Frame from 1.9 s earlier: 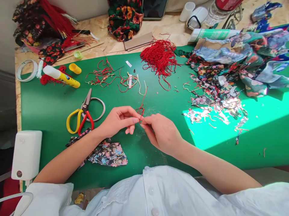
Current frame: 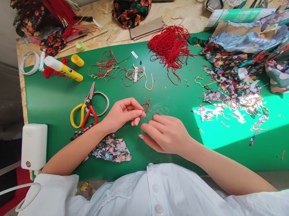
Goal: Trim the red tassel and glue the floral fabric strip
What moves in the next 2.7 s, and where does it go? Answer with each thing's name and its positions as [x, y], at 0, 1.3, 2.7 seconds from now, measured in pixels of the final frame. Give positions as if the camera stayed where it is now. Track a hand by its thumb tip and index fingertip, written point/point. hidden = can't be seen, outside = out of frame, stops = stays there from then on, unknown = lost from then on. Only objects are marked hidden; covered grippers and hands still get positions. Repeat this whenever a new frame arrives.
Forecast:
left hand: [145, 111]/[140, 111] [147, 122]/[143, 120] [148, 127]/[144, 124]
right hand: [141, 132]/[145, 130] [148, 120]/[148, 123] [148, 123]/[148, 126]

